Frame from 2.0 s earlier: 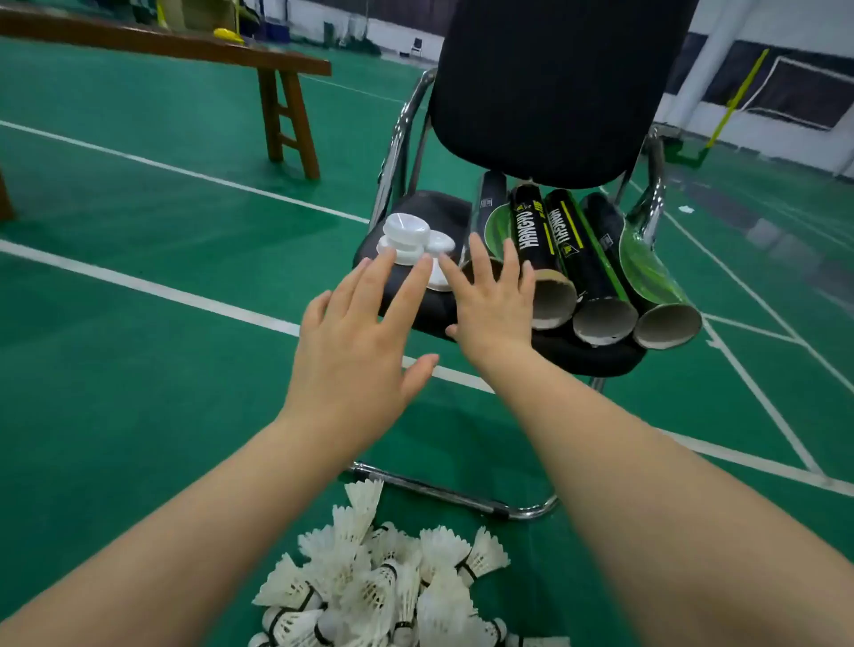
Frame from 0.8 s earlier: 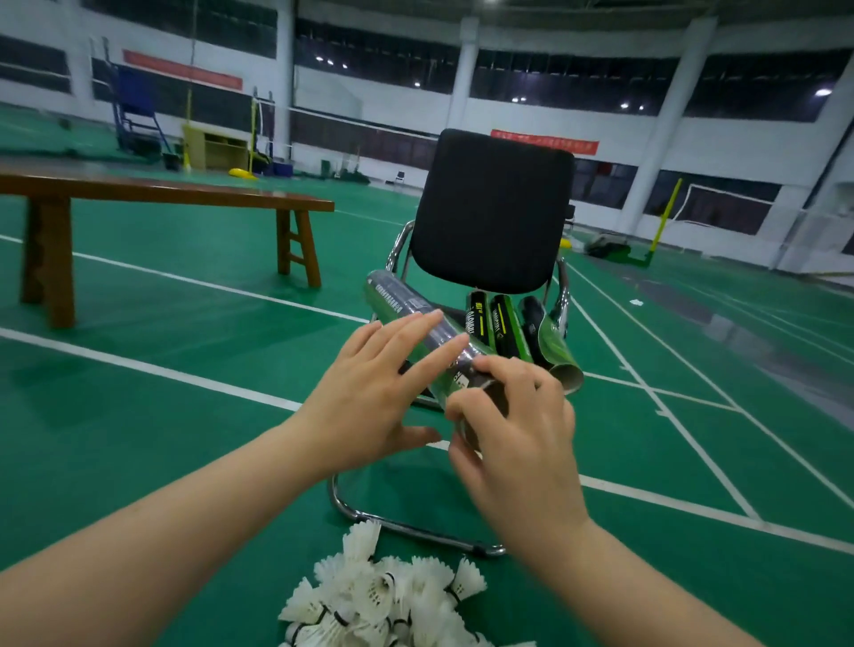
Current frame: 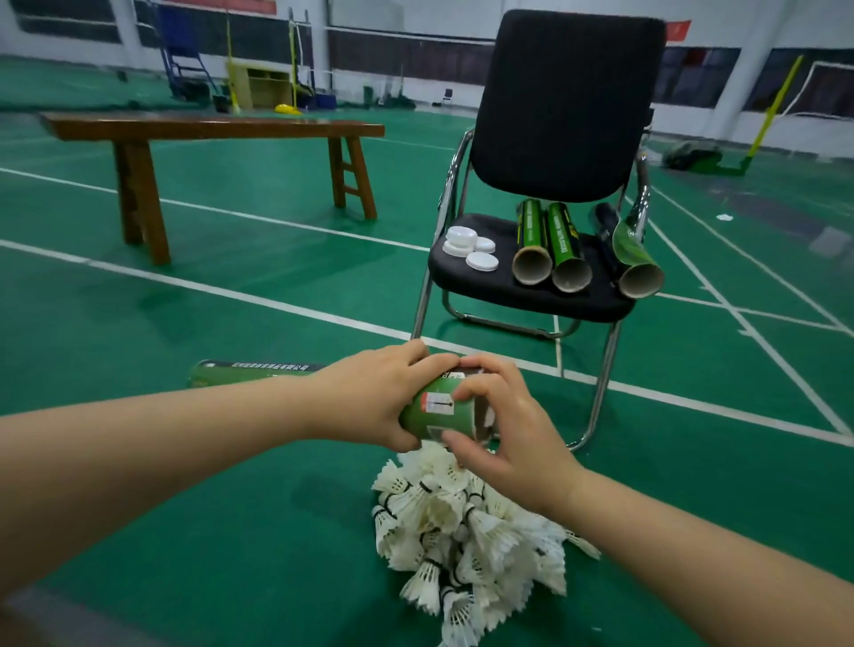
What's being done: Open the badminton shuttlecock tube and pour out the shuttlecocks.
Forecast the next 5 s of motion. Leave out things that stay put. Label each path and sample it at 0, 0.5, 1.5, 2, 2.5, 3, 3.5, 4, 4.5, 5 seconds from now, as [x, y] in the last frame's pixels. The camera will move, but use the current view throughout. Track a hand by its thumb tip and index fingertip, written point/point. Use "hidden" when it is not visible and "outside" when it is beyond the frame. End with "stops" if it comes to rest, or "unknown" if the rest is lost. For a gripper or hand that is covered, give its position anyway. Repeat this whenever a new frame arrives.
green shuttlecock tube with barcode sticker: [314, 378] [425, 401] [432, 426] [440, 431] [454, 429] [457, 425] [457, 431] [461, 431] [465, 442] [462, 447]
white feather shuttlecock: hidden hidden hidden [477, 432] [510, 393] [480, 413] hidden hidden hidden hidden
white feather shuttlecock: hidden hidden hidden hidden hidden hidden hidden hidden [504, 465] [486, 433]
left hand: [423, 436]/[463, 354] [422, 428]/[440, 357] [431, 456]/[436, 399] [438, 464]/[439, 408] [452, 461]/[452, 406] [456, 457]/[457, 400] [455, 460]/[462, 404] [456, 461]/[455, 408] [457, 471]/[456, 419] [456, 476]/[454, 421]
right hand: [444, 431]/[449, 389] [438, 405]/[450, 355] [455, 461]/[466, 428] [485, 417]/[483, 428] [515, 397]/[508, 383] [486, 405]/[493, 397] [475, 454]/[476, 446] [505, 429]/[499, 426] [507, 470]/[503, 479] [490, 423]/[482, 434]

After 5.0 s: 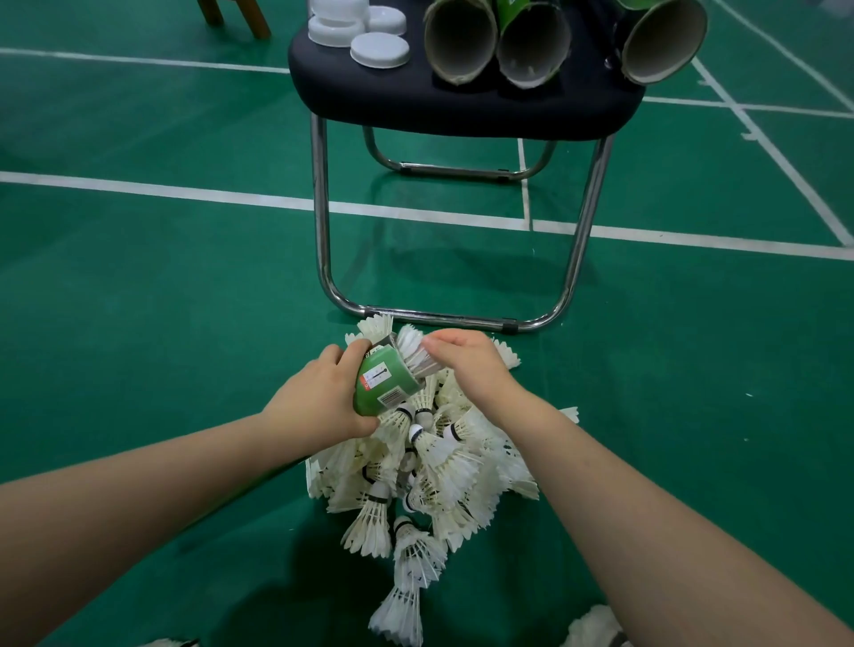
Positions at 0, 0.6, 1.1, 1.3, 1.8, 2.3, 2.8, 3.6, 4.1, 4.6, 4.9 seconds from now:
green shuttlecock tube with barcode sticker: [382, 382] [377, 359] [365, 374] [368, 377] [371, 373] [371, 372] [388, 452] [363, 434] [305, 464] [302, 466] [303, 459]
white feather shuttlecock: hidden [443, 464] [443, 464] [438, 458] [442, 404] [455, 392] [431, 381] [495, 353] [454, 337] [431, 361] [421, 345]
left hand: [384, 414]/[374, 336] [379, 392]/[371, 314] [368, 409]/[358, 336] [370, 413]/[361, 338] [375, 412]/[364, 334] [376, 412]/[364, 333] [372, 487]/[420, 412] [344, 474]/[387, 399] [390, 444]/[390, 355] [398, 434]/[393, 344] [397, 415]/[381, 328]
right hand: [422, 336]/[410, 357] [406, 333]/[393, 339] [424, 468]/[431, 412] [451, 512]/[436, 419] [466, 382]/[469, 407] [469, 363]/[461, 368] [447, 365]/[435, 372] [514, 362]/[496, 349] [473, 346]/[459, 336] [434, 351]/[446, 350] [430, 327]/[436, 345]

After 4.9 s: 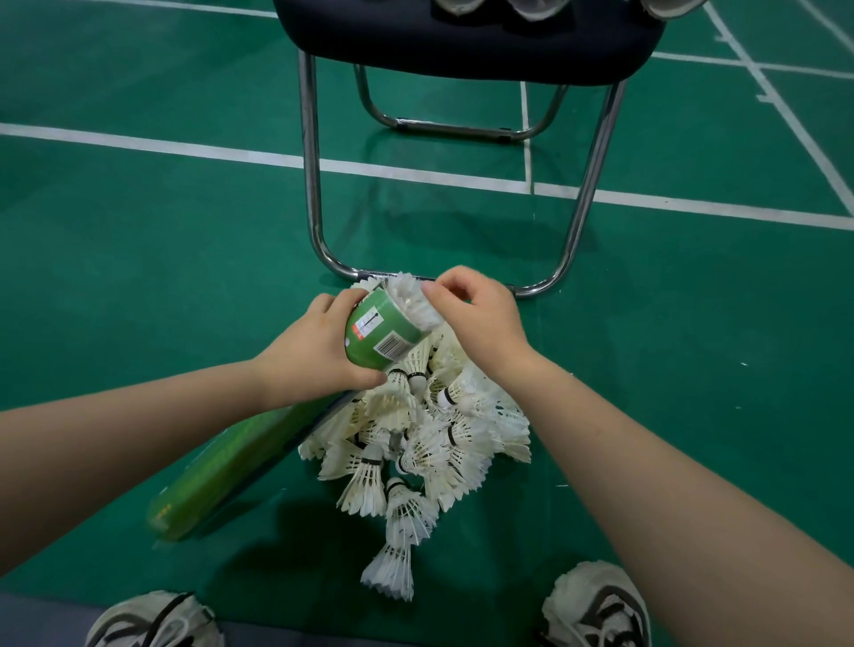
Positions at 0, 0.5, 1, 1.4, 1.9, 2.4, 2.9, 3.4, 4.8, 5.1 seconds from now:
green shuttlecock tube with barcode sticker: [294, 419] [292, 427] [305, 427] [297, 428] [307, 433] [299, 426] [278, 435] [270, 434] [226, 429] [219, 426]
white feather shuttlecock: hidden [474, 393] [477, 388] [513, 315] [460, 326] hidden hidden hidden hidden hidden
white feather shuttlecock: hidden hidden hidden [455, 389] [455, 389] [455, 389] [444, 386] [463, 331] hidden hidden
left hand: [391, 377]/[374, 288] [403, 385]/[390, 299] [421, 383]/[406, 300] [415, 390]/[406, 310] [423, 392]/[415, 308] [411, 380]/[398, 297] [395, 385]/[381, 304] [388, 386]/[375, 309] [346, 365]/[318, 290] [337, 357]/[308, 284]
right hand: [425, 285]/[431, 305] [442, 336]/[405, 309] [487, 398]/[507, 411] [513, 315]/[508, 321] [467, 368]/[421, 359] [467, 302]/[453, 310] [441, 397]/[444, 402] [494, 322]/[495, 334] [391, 381]/[391, 405] [408, 348]/[402, 347]

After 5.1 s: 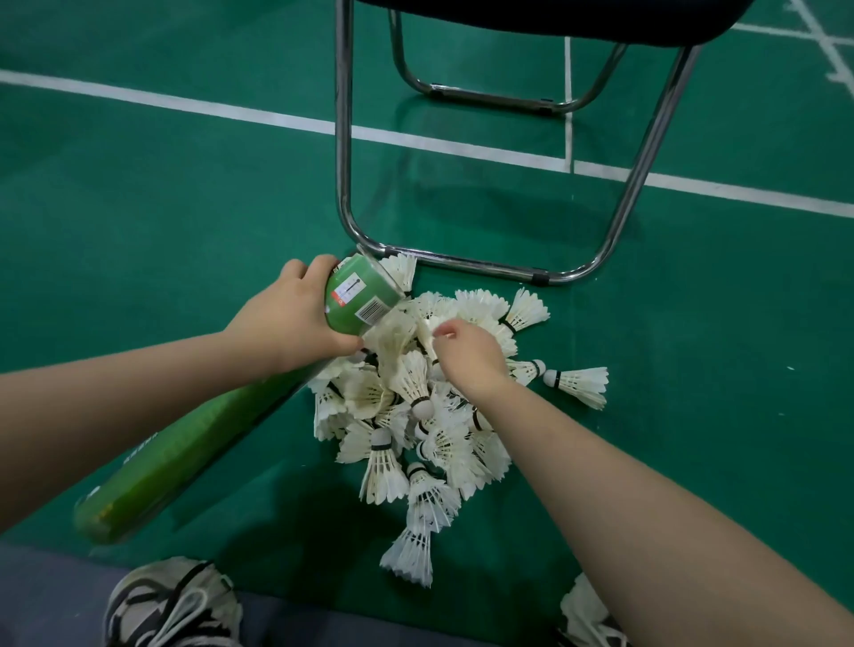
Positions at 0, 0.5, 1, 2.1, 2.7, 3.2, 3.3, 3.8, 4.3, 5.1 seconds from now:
green shuttlecock tube with barcode sticker: [247, 403] [262, 418] [272, 421] [250, 414] [241, 423] [255, 427] [256, 429] [260, 422] [278, 434] [285, 432]
white feather shuttlecock: hidden [492, 375] [493, 318] hidden hidden hidden hidden hidden hidden hidden
white feather shuttlecock: hidden hidden hidden hidden hidden hidden hidden [458, 355] [447, 302] hidden
left hand: [370, 338]/[342, 259] [390, 363]/[366, 280] [403, 373]/[384, 291] [385, 365]/[367, 280] [376, 373]/[359, 288] [387, 378]/[370, 293] [388, 376]/[372, 293] [387, 369]/[374, 288] [407, 380]/[394, 299] [404, 384]/[395, 308]
right hand: [441, 332]/[434, 330] [483, 370]/[484, 395] [517, 312]/[514, 334] [449, 413]/[423, 379] [491, 384]/[510, 386] [471, 379]/[461, 358] [449, 385]/[456, 367] [477, 341]/[475, 352] [451, 285]/[451, 304] [409, 304]/[400, 328]

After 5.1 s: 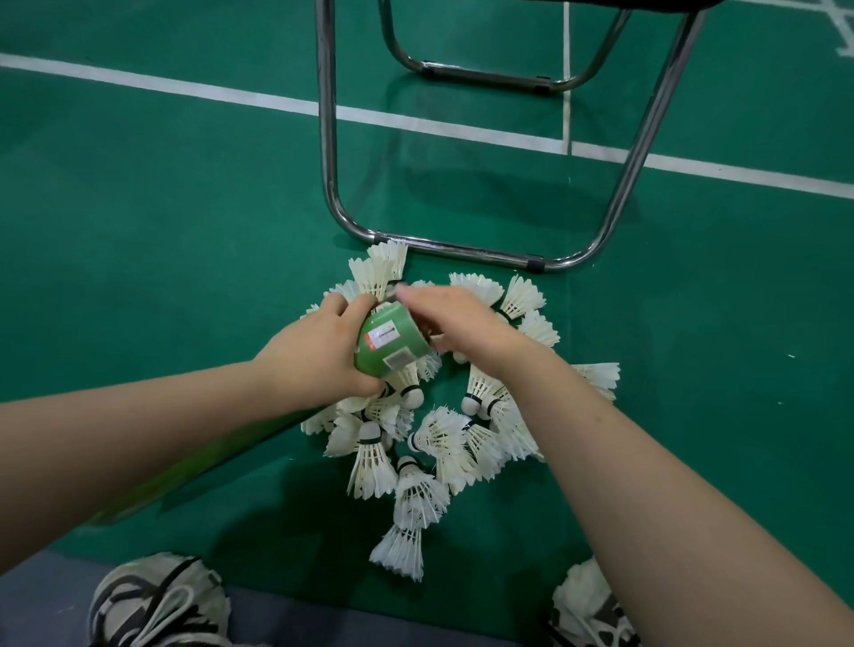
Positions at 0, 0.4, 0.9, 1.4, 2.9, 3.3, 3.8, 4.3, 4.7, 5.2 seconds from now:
green shuttlecock tube with barcode sticker: [264, 431] [255, 434] [234, 421] [255, 421] [364, 336] [362, 334] [247, 437] [388, 349] [400, 334] [390, 324]
white feather shuttlecock: hidden hidden [426, 344] [459, 305] hidden hidden hidden hidden hidden hidden
white feather shuttlecock: hidden hidden hidden hidden [421, 311] [432, 303] [395, 293] hidden hidden hidden
white feather shuttlecock: hidden [471, 290] [471, 290] [471, 290] [471, 290] [471, 290] [471, 290] [471, 290] [466, 288] [473, 271]
left hand: [389, 379]/[380, 299] [379, 369]/[364, 294] [352, 354]/[335, 282] [375, 361]/[357, 285] [370, 366]/[358, 288] [365, 364]/[353, 289] [378, 363]/[362, 289] [389, 375]/[382, 302] [403, 366]/[388, 293] [395, 355]/[376, 284]
right hand: [392, 296]/[384, 321] [425, 337]/[430, 363] [444, 332]/[445, 346] [490, 301]/[506, 305] [431, 325]/[420, 291] [441, 298]/[439, 310] [399, 285]/[394, 303] [372, 327]/[378, 333] [467, 302]/[476, 261] [488, 261]/[492, 285]

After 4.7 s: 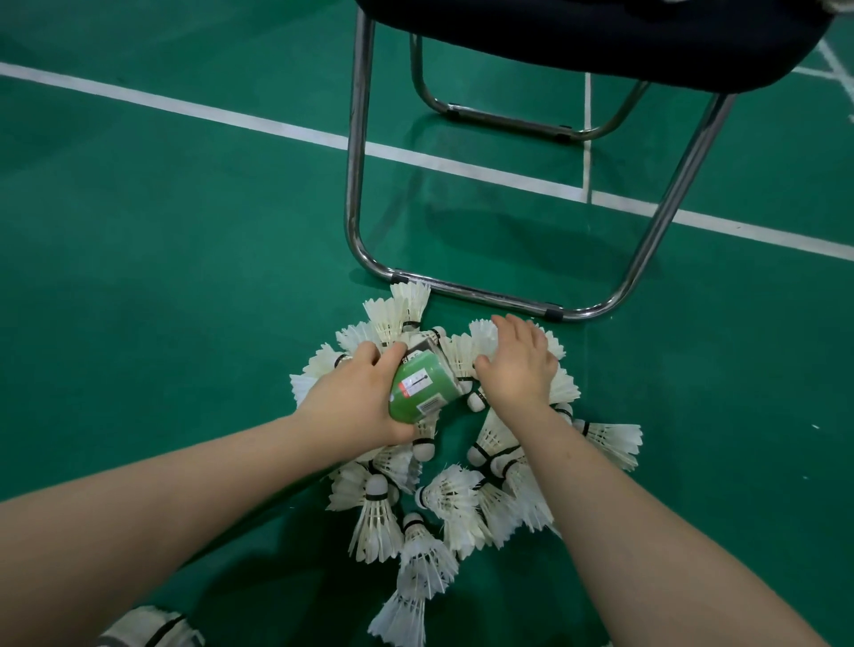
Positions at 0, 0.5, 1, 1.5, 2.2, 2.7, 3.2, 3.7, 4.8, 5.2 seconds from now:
green shuttlecock tube with barcode sticker: [418, 387] [408, 376] [263, 503] [251, 442] [328, 168] [276, 186] [294, 184] [279, 182] [343, 266] [320, 271]
left hand: [419, 422]/[407, 342] [412, 411]/[397, 332] [420, 415]/[400, 321] [475, 336]/[453, 210] outside [359, 35]/outside [375, 16]/outside outside [636, 56]/outside [622, 120]/outside
right hand: [487, 352]/[497, 310] [513, 316]/[516, 342] [397, 328]/[398, 368] [430, 185]/[459, 265] outside outside outside outside unknown

